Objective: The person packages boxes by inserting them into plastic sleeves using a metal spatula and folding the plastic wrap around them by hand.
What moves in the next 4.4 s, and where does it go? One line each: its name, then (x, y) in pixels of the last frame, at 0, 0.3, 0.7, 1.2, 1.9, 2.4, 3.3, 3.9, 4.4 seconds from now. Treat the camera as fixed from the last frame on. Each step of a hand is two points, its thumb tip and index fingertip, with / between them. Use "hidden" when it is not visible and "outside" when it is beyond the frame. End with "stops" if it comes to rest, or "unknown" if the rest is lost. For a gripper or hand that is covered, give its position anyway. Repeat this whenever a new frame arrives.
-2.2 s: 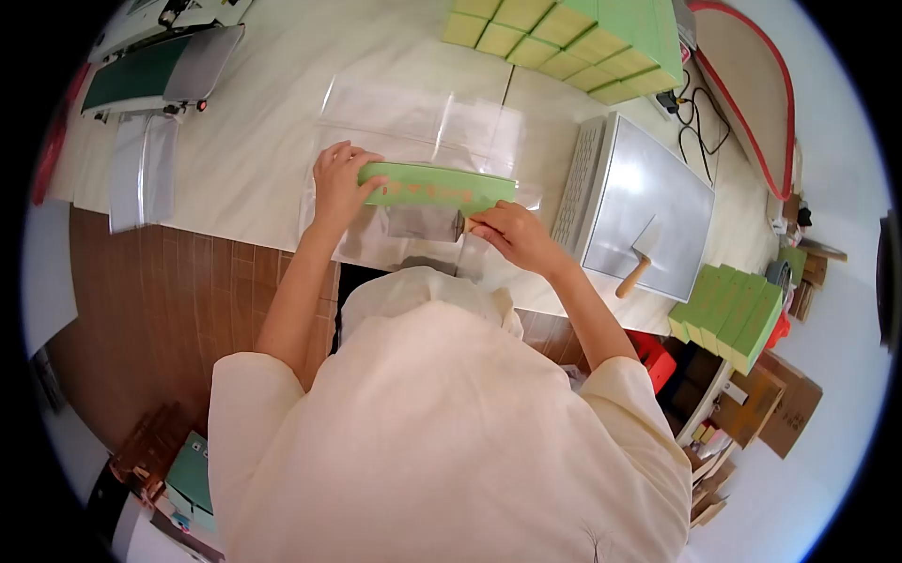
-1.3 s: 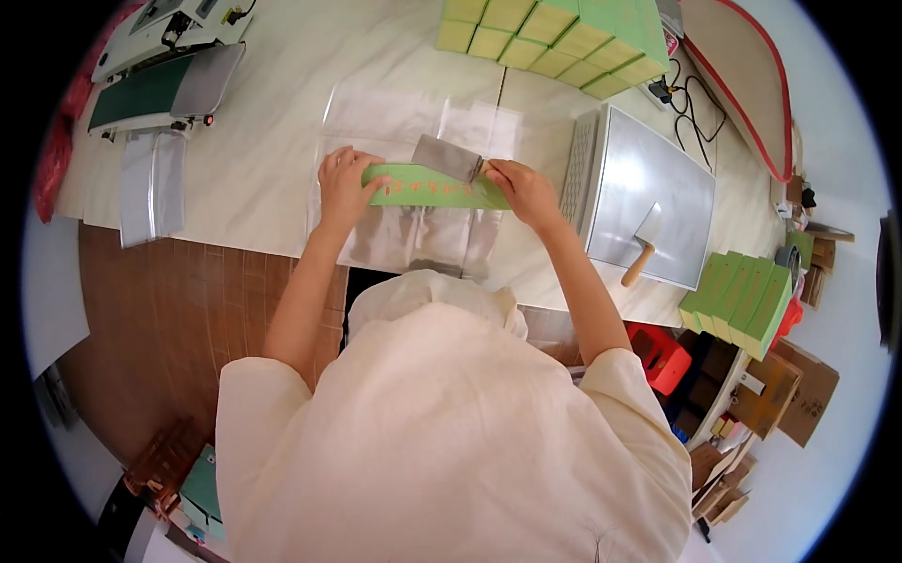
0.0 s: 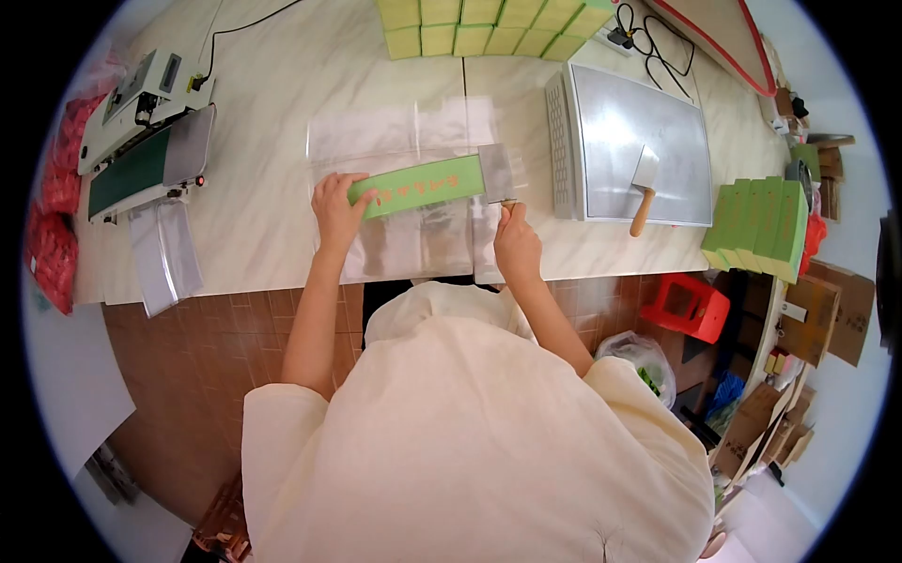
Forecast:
green and yellow box in clear plastic sleeve: (417, 186) (418, 186) (399, 192) (398, 179) (406, 188) (415, 186) (404, 188) (409, 189) (422, 194)
metal spatula with wooden handle: (502, 196) (513, 188) (432, 181) (383, 194) (428, 162) (396, 217) (365, 217) (402, 149) (606, 156)
left hand: (373, 192)/(362, 177) (360, 195)/(347, 180) (318, 204)/(325, 201) (324, 203)/(335, 208) (323, 201)/(332, 211) (323, 199)/(331, 212) (324, 201)/(337, 211) (328, 202)/(345, 207) (305, 217)/(320, 216)
right hand: (501, 211)/(512, 217) (512, 201)/(522, 205) (455, 194)/(460, 190) (402, 191)/(403, 185) (441, 176)/(446, 170) (414, 229)/(418, 223) (368, 234)/(382, 234) (402, 166)/(414, 167) (611, 171)/(606, 176)

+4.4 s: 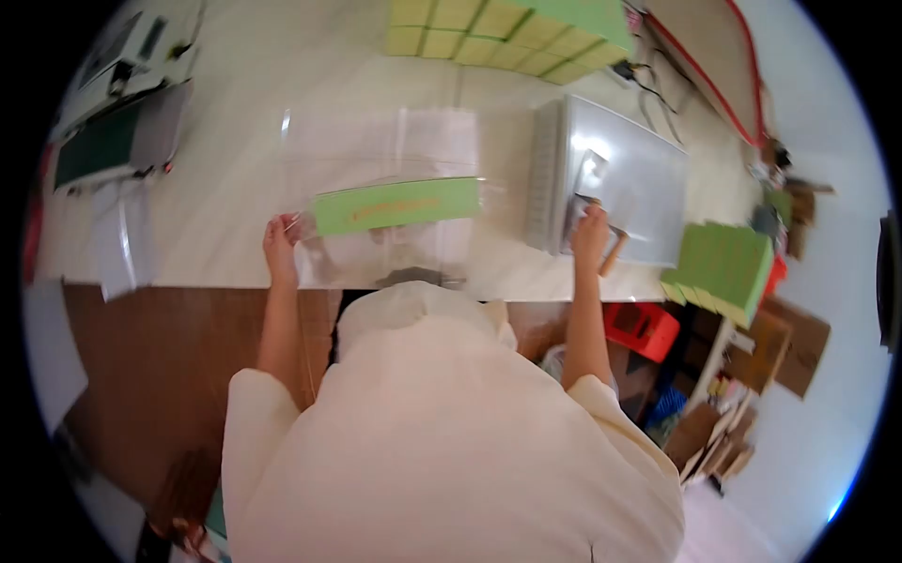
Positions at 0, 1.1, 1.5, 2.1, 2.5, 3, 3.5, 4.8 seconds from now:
green and yellow box in clear plastic sleeve: (397, 205) (343, 208) (401, 189) (420, 196) (414, 202) (414, 198) (410, 197) (400, 200)
metal spatula with wooden handle: (619, 229) (619, 229) (619, 229) (623, 229) (537, 271) (506, 270) (474, 252) (478, 248)
left hand: (274, 217)/(289, 217) (254, 208)/(308, 192) (316, 181)/(345, 142) (473, 228)/(448, 223) (418, 201)/(404, 205) (410, 200)/(399, 196) (399, 222)/(389, 217) (404, 181)/(399, 176)
right hand: (591, 208)/(583, 211) (390, 237)/(404, 182) (444, 233)/(476, 187) (616, 241)/(623, 246) (556, 289)/(562, 275) (528, 286)/(534, 274) (496, 267)/(499, 257) (504, 265)/(508, 250)

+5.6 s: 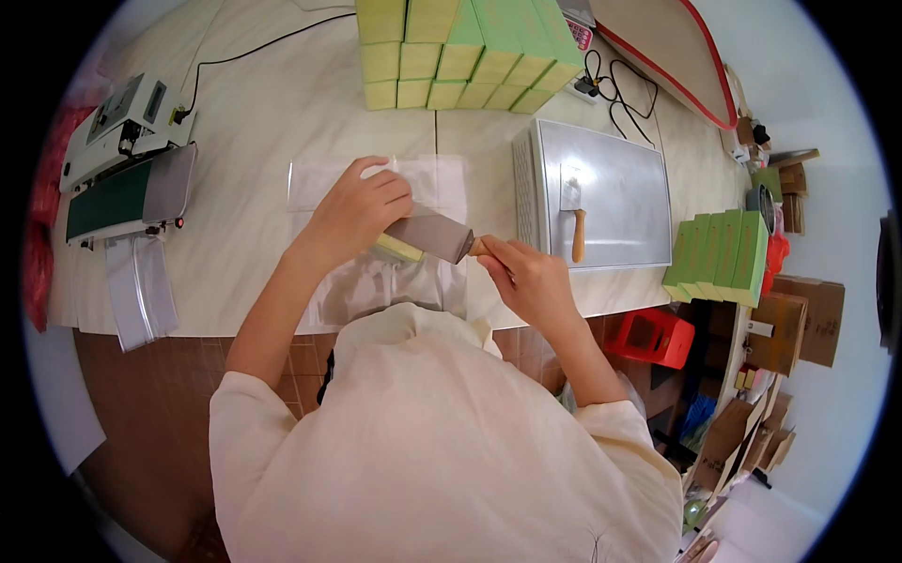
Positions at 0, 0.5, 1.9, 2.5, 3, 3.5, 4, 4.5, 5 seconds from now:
green and yellow box in clear plastic sleeve: (397, 236) (388, 224) (427, 245) (399, 224) (393, 210) stops
metal spatula with wooden handle: (575, 213) (575, 213) (575, 213) (575, 213) (570, 207) (498, 268) (492, 260) (465, 234) (469, 231)
metal spatula with wooden handle: (459, 243) (552, 238) (615, 238) stops
left hand: (398, 211)/(398, 210) (348, 216)/(309, 151) (370, 228)/(375, 197) (377, 209)/(376, 196) (436, 240)/(416, 236) (407, 226)/(393, 228) (400, 217)/(387, 210) (389, 218)/(390, 212) (386, 217)/(386, 214)
right hand: (483, 257)/(484, 244) (588, 253)/(582, 244) (432, 284)/(473, 234) (553, 215)/(574, 197) (572, 224)/(579, 228) (525, 281)/(533, 268) (519, 275)/(527, 261) (492, 248)/(501, 235) (500, 242)/(510, 235)

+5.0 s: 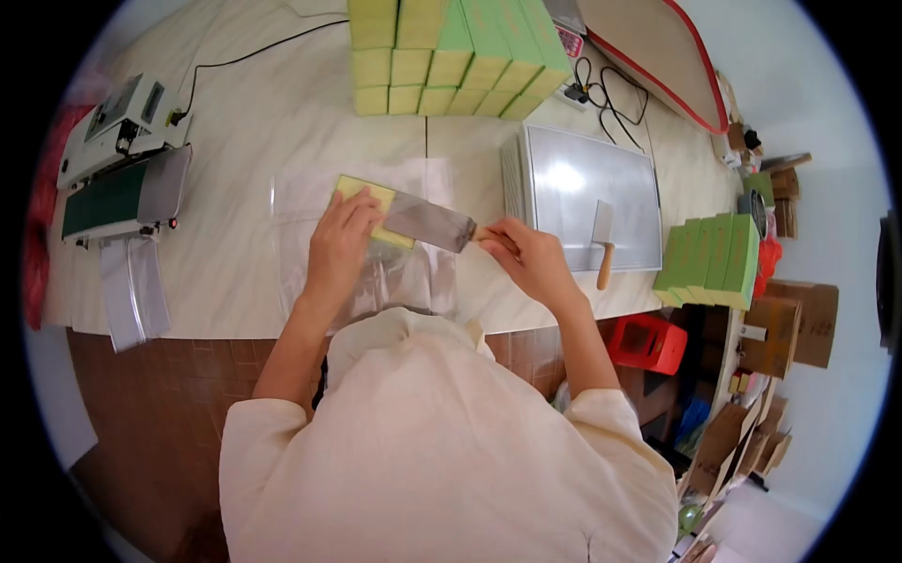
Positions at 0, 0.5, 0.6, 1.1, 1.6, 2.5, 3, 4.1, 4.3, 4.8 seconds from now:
metal spatula with wooden handle: (455, 232) (445, 214) (428, 223) (400, 236) (402, 236) (400, 248) (403, 256) (404, 247) (410, 251) (455, 285)
left hand: (374, 218)/(374, 215) (356, 221)/(360, 218) (325, 226)/(338, 212) (354, 242)/(359, 198) (372, 245)/(366, 232) (371, 244)/(367, 236) (375, 227)/(369, 227) (296, 190)/(350, 165) (301, 188)/(351, 160) (306, 174)/(352, 165)
right hand: (486, 243)/(496, 236) (476, 229)/(486, 223) (464, 235)/(473, 228) (440, 250)/(448, 240) (440, 248)/(449, 238) (436, 257)/(445, 250) (438, 271)/(446, 264) (439, 264)/(446, 249) (449, 269)/(450, 250) (490, 303)/(493, 283)

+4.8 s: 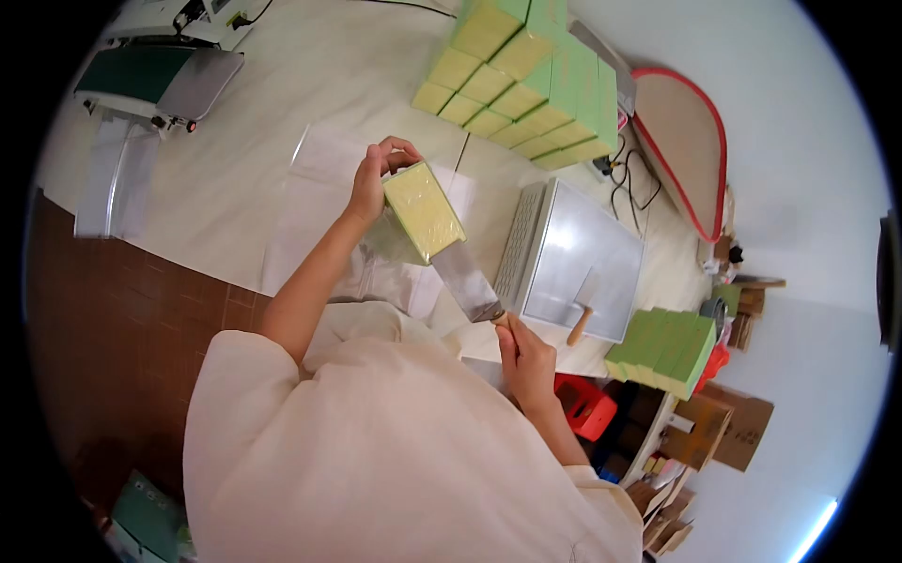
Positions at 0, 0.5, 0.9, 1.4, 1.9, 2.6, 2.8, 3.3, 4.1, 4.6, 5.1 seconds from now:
green and yellow box in clear plastic sleeve: (421, 214) (420, 216) (420, 217) (418, 216) (419, 215) (417, 213) (417, 213) (410, 201) (381, 179) (417, 204) (414, 204)
metal spatula with wooden handle: (483, 304) (441, 233) (447, 243) (443, 233) (445, 243) (571, 261) (567, 274) stops
left hand: (370, 142)/(409, 152) (364, 143)/(414, 158) (367, 141)/(404, 159) (365, 138)/(402, 162) (367, 136)/(400, 162) (344, 166)/(367, 173) (327, 180)/(349, 187) (354, 224)/(364, 230) (324, 166)/(350, 149) (388, 156)/(383, 120) (385, 139)/(380, 127)
right hand: (497, 329)/(506, 312) (457, 252)/(461, 243) (460, 262)/(466, 253) (457, 256)/(466, 247) (459, 263)/(466, 260) (575, 271)/(566, 279) (573, 283)/(566, 290) (385, 210)/(419, 158) (390, 245)/(436, 201) (437, 223)/(477, 192) (497, 208)/(505, 206)

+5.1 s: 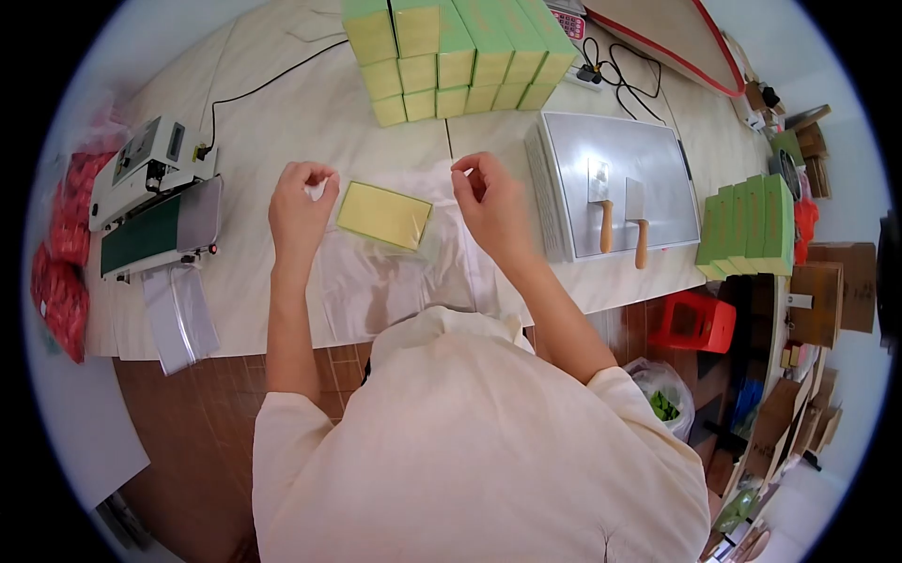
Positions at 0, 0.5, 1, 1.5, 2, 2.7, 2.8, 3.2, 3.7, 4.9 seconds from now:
green and yellow box in clear plastic sleeve: (383, 217) (400, 221) (391, 216) (409, 219) (389, 209) (393, 214) (394, 214) (389, 205) (389, 212) (390, 219)
metal spatula with wooden handle: (638, 218) (638, 218) (638, 218) (637, 218) (640, 217) (490, 251) (489, 250) (462, 242) (448, 240) (453, 232)
left hand: (335, 180)/(327, 172) (415, 189)/(410, 183) (396, 259)/(392, 250) (423, 190)/(427, 185) (446, 204)/(427, 208) (406, 199)/(397, 202) (403, 199)/(393, 200) (409, 238)/(402, 228) (384, 221)/(379, 218) (378, 202)/(383, 193)
right hand: (453, 179)/(461, 172) (437, 204)/(444, 198) (652, 229)/(664, 228) (640, 229)/(650, 235) (640, 233)/(647, 234) (515, 265)/(524, 254) (512, 264)/(521, 254) (481, 255)/(491, 252) (468, 252)/(473, 246) (475, 243)/(483, 237)

